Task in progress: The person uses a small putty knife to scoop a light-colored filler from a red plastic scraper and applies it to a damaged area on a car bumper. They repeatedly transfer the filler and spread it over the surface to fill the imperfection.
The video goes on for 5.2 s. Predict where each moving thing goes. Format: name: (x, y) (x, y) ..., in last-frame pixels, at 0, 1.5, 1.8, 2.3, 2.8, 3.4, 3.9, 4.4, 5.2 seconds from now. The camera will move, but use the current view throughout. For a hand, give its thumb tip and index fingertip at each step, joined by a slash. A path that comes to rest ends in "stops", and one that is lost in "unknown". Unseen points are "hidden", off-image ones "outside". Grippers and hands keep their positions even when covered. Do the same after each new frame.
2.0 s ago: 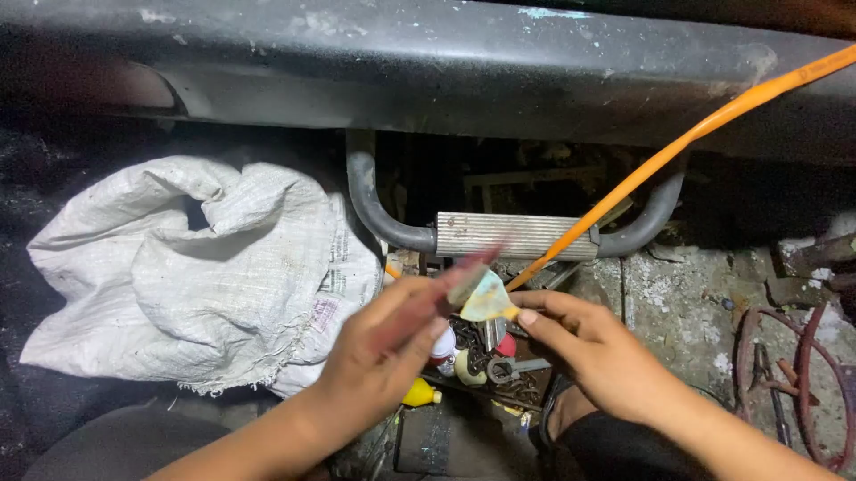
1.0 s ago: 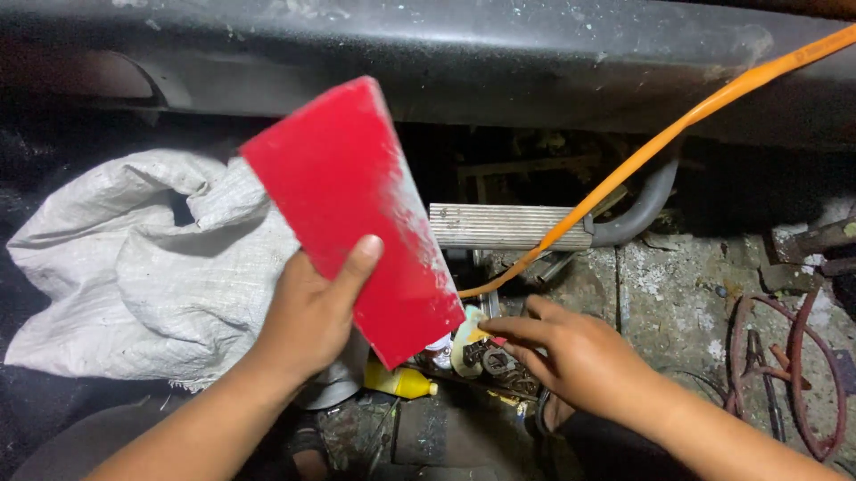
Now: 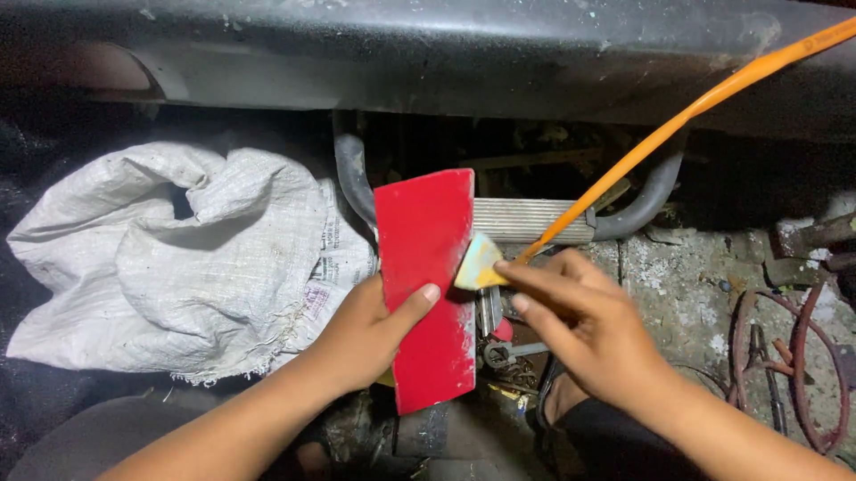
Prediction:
red plastic scraper: (427, 287) (422, 283) (340, 197) (423, 279) (431, 290) (382, 243) (442, 307) (420, 296) (397, 262)
small yellow putty knife: (483, 266) (485, 301) (507, 300) (500, 279) (500, 282) (491, 285) (504, 269) (476, 296) (491, 292)
left hand: (433, 287)/(446, 293) (431, 284)/(443, 284) (376, 250)/(388, 232) (436, 311)/(441, 329) (439, 309)/(443, 337) (398, 270)/(416, 272) (449, 319)/(449, 348) (421, 279)/(439, 274) (407, 279)/(422, 299)
right hand: (519, 308)/(504, 265) (517, 336)/(493, 300) (529, 321)/(514, 322) (522, 293)/(510, 304) (522, 295)/(506, 307) (511, 300)/(504, 318) (524, 287)/(514, 302) (513, 330)/(487, 290) (515, 303)/(507, 321)

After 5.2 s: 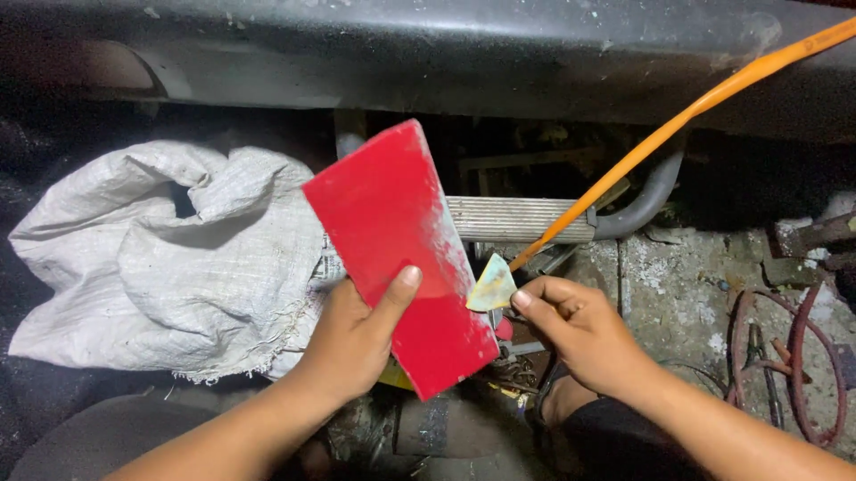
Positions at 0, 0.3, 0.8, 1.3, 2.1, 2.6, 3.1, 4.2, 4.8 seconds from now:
red plastic scraper: (401, 257) (464, 334) (432, 285) (355, 205) (468, 338) (364, 222) (482, 347) (346, 193) (455, 336)
small yellow putty knife: (495, 287) (504, 271) (490, 291) (510, 279) (509, 254) (483, 295) (492, 263) (484, 312) (618, 212)
left hand: (411, 273)/(426, 293) (471, 331)/(487, 336) (433, 273)/(452, 272) (383, 251)/(399, 245) (472, 346)/(467, 374) (381, 249)/(402, 255) (448, 334)/(478, 298) (374, 238)/(387, 250) (431, 330)/(477, 320)
right hand: (519, 299)/(511, 317) (526, 287)/(515, 300) (524, 326)/(502, 288) (538, 293)/(521, 299) (533, 272)/(520, 284) (524, 326)/(493, 288) (518, 304)/(491, 290) (509, 327)/(494, 310) (658, 234)/(624, 224)

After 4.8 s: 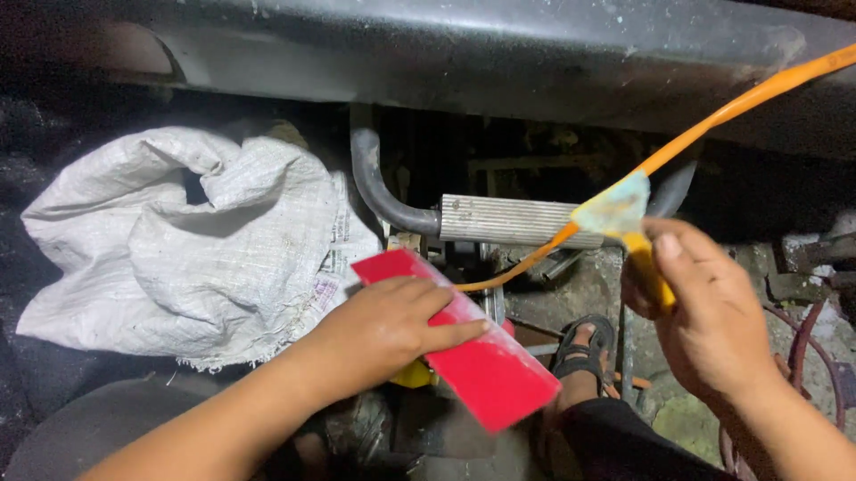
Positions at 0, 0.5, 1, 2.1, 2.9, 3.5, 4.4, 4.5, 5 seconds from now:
red plastic scraper: (457, 339) (432, 267) (431, 272) (456, 308) (429, 269) (355, 187) (458, 279) (460, 278) (378, 222)
small yellow putty knife: (623, 222) (554, 276) (562, 280) (497, 299) (501, 270) (496, 292) (502, 274) (516, 259) (476, 330)
left hand: (434, 333)/(481, 325) (456, 304)/(494, 292) (431, 272)/(439, 269) (461, 338)/(484, 298) (436, 291)/(436, 281) (385, 233)/(389, 225) (458, 314)/(478, 251) (459, 318)/(433, 346) (413, 262)/(429, 260)
right hand: (663, 244)/(629, 234) (513, 348)/(525, 322) (519, 335)/(520, 308) (505, 314)/(519, 340) (526, 309)/(512, 266) (520, 318)/(504, 293) (526, 295)/(504, 272) (539, 290)/(521, 262) (519, 357)/(486, 323)

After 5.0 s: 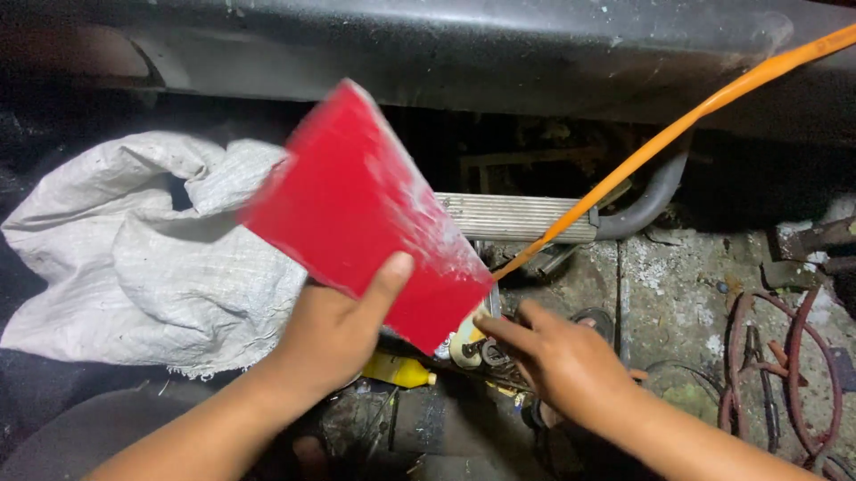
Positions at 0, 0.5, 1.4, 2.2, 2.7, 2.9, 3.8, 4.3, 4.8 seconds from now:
red plastic scraper: (366, 220) (483, 347) (383, 244) (425, 287) (349, 191) (371, 242) (421, 272) (431, 305) (440, 291)
small yellow putty knife: (472, 327) (495, 271) (478, 295) (534, 236) (481, 343) (487, 298) (475, 291) (489, 298) (532, 240)
left hand: (404, 261)/(421, 258) (447, 343)/(492, 299) (410, 274)/(424, 291) (430, 303)/(414, 326) (383, 240)/(395, 221) (407, 286)/(404, 261) (440, 294)/(440, 316) (444, 319)/(453, 257) (444, 308)/(420, 336)
right hand: (516, 353)/(482, 319) (504, 310)/(484, 289) (515, 335)/(487, 292) (565, 275)/(544, 241) (508, 356)/(489, 339) (509, 315)/(498, 296) (507, 329)/(488, 289) (513, 314)/(492, 306) (559, 274)/(544, 248)

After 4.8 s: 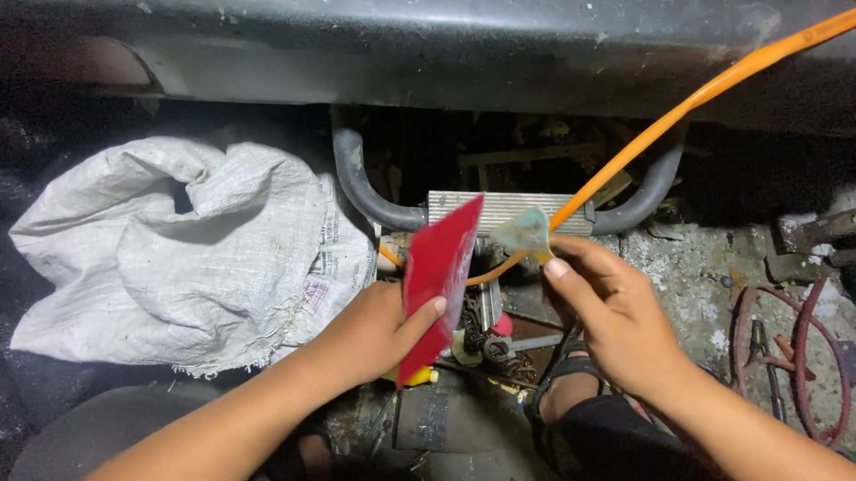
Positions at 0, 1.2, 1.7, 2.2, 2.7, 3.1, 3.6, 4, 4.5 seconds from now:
red plastic scraper: (437, 287) (473, 310) (424, 278) (319, 199) (365, 186) (391, 165) (402, 165) (396, 171) (475, 273)
small yellow putty knife: (527, 235) hidden (514, 232) (512, 243) outside outside outside (673, 63) (511, 214)
left hand: (441, 304)/(418, 332) (430, 319)/(468, 264) (437, 286)/(430, 317) (314, 202)/(321, 175) (367, 201)/(387, 188) (396, 175)/(408, 159) (413, 176)/(435, 175) (421, 202)/(436, 227) (437, 279)/(479, 218)
right hand: (553, 268)/(539, 243) (506, 303)/(479, 301) (544, 273)/(529, 232) (565, 284)/(529, 234) (642, 65)/outside outside outside (661, 130)/(674, 70) (537, 261)/(504, 236)

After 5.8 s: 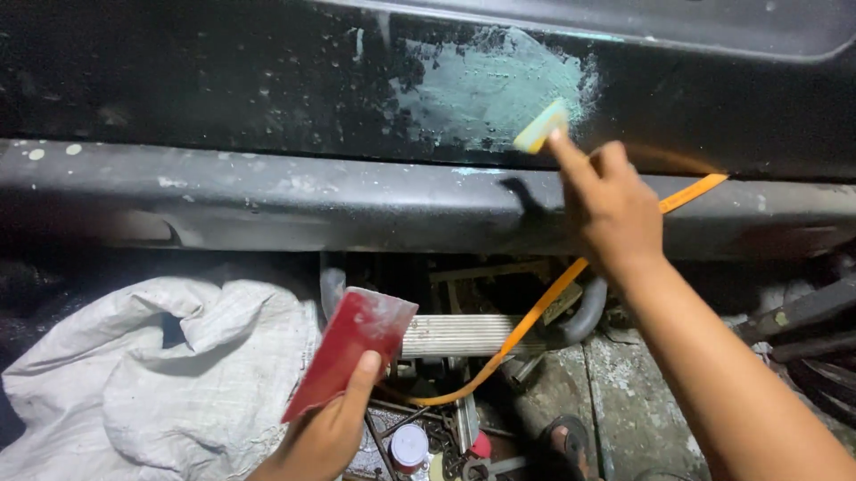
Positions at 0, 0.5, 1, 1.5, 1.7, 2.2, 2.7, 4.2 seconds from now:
red plastic scraper: (350, 351) (362, 332) (470, 434) (436, 374) (420, 395) (524, 201) (518, 140) (528, 217)
small yellow putty knife: (544, 128) (583, 193) (540, 277) (493, 367) (481, 361) (495, 389) (514, 382) (539, 376)
left hand: (380, 365)/(390, 342) (388, 356)/(408, 378) (450, 429)/(474, 390) (387, 426)/(434, 346) (431, 413)/(423, 426) (524, 223)/(578, 166) (536, 165)/(575, 120) (548, 235)/(584, 197)
right hand: (569, 178)/(556, 133) (592, 240)/(592, 195) (481, 421)/(468, 399) (526, 394)/(510, 366) (516, 401)/(498, 365) (533, 416)/(503, 383) (551, 412)/(520, 375) (572, 404)/(544, 375)

